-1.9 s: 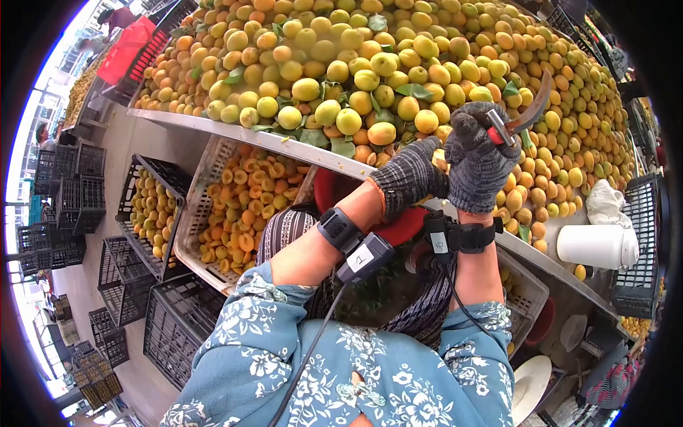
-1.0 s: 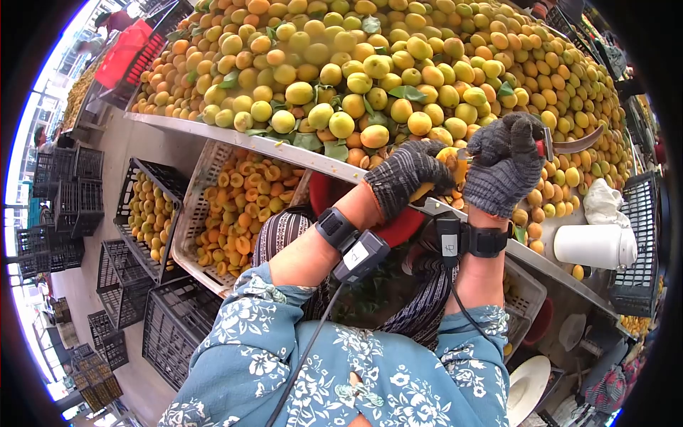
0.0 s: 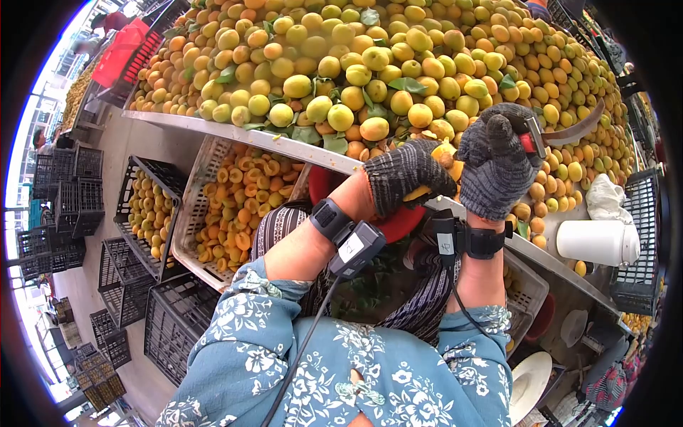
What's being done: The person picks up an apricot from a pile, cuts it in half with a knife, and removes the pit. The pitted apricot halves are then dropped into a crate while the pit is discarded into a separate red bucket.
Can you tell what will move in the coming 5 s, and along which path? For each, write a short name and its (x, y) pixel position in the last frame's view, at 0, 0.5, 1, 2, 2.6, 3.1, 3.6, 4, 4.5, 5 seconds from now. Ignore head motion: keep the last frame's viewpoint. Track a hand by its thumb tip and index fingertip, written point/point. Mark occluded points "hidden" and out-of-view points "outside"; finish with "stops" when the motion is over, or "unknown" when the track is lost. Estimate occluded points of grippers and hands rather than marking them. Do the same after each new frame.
curved knife with red handle: (545, 139) (549, 138) (543, 143) (522, 133) (515, 130) (542, 130) (475, 129) (371, 190) (465, 125) (452, 120)
cut apricot halves: (443, 162) (440, 169) (442, 175) (434, 181) (436, 182) (425, 149) (404, 153) (281, 117) hidden hidden
left hand: (444, 185)/(453, 192) (428, 196)/(443, 195) (430, 200)/(442, 201) (432, 210)/(439, 184) (433, 214)/(445, 193) (423, 184)/(441, 178) (402, 167)/(419, 142) (293, 130)/(290, 104) (205, 166)/(196, 155) (211, 102)/(196, 93)
right hand: (494, 116)/(496, 113) (513, 118)/(506, 117) (498, 123)/(498, 122) (488, 122)/(484, 127) (492, 118)/(488, 138) (513, 122)/(498, 115) (436, 141)/(429, 135) (373, 207)/(365, 189) (438, 129)/(426, 122) (413, 128)/(416, 117)

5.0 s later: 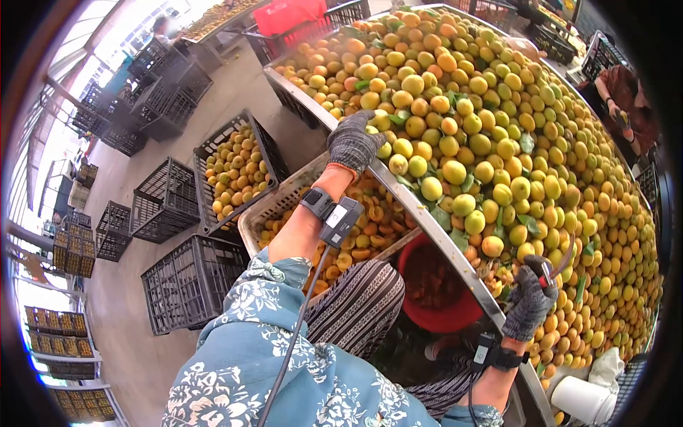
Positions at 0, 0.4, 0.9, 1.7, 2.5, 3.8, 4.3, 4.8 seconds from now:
curved knife with red handle: (551, 275) (550, 270) (547, 262) (546, 251) (539, 253) stops
yellow-orange apricot: (381, 121) (381, 121) (405, 72) (585, 227) (555, 228) (553, 232) (557, 241) (557, 245)
left hand: (383, 135)/(371, 115) (399, 113)/(391, 91) (410, 108)/(401, 83) (532, 196)/(539, 194) (534, 238)/(541, 207) (539, 239)/(545, 207) (538, 229)/(545, 220) (533, 229)/(542, 227)
right hand: (525, 268)/(530, 259) (526, 263)/(532, 254) (524, 257)/(530, 248) (548, 257)/(536, 250) (540, 260)/(533, 254) (537, 262)/(525, 258) stops

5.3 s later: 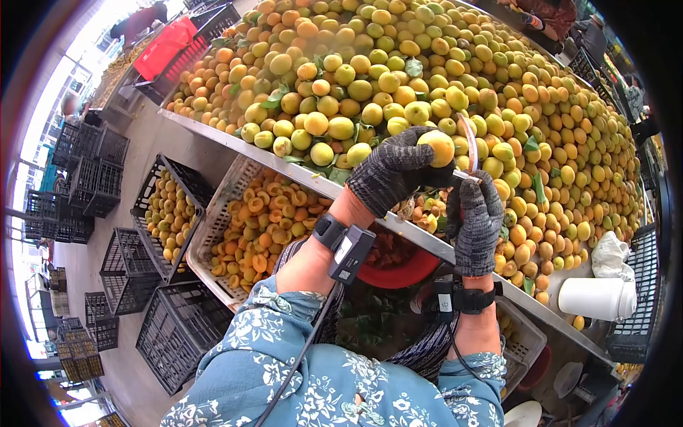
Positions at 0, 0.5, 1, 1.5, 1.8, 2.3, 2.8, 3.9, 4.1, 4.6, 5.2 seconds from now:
curved knife with red handle: (470, 172) (456, 178) (450, 174) (445, 167) (444, 160) (449, 163) (444, 168) (438, 176) (443, 176) stops
yellow-orange apricot: (435, 148) (436, 147) (434, 148) (435, 148) (436, 146) (437, 147) (438, 152) (432, 155) (434, 152) (434, 152) (444, 161)
left hand: (426, 143)/(444, 139) (437, 150)/(437, 135) (421, 137)/(436, 138) (430, 160)/(434, 141) (438, 162)/(443, 145) (449, 148)/(444, 136) (448, 155)/(449, 150) (430, 142)/(431, 136) (426, 135)/(433, 133) (430, 133)/(434, 148) (459, 160)/(451, 151)
right hand: (468, 178)/(460, 174) (452, 185)/(446, 181) (445, 183)/(438, 181) (438, 178)/(436, 168) (438, 172)/(432, 165) (442, 175)/(433, 172) (436, 178)/(435, 172) (431, 188)/(434, 182) (433, 183)/(433, 179) (432, 187)/(433, 180) (438, 187)/(439, 180)

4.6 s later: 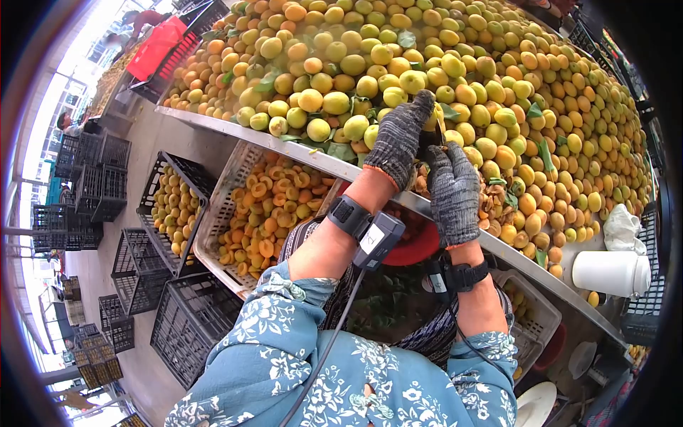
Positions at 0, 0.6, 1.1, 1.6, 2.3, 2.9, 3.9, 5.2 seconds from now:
curved knife with red handle: (443, 142) (445, 141) (440, 138) (438, 137) (443, 147) (478, 127) (533, 149) (509, 136)
yellow-orange apricot: (432, 117) (442, 124) (442, 131) (439, 131) (420, 111) (458, 145) (471, 151) (467, 139)
left hand: (426, 98)/(432, 114) (457, 121)/(449, 114) (436, 124)/(442, 115) (433, 127)/(440, 114) (410, 99)/(417, 93) (457, 156)/(468, 133) (468, 166)/(468, 142) (455, 147)/(462, 131)
right hand: (432, 153)/(433, 146) (439, 152)/(439, 146) (436, 153)/(444, 144) (431, 151)/(429, 145) (439, 155)/(435, 159) (457, 152)/(459, 131) (512, 165)/(495, 139) (477, 148)/(476, 127)

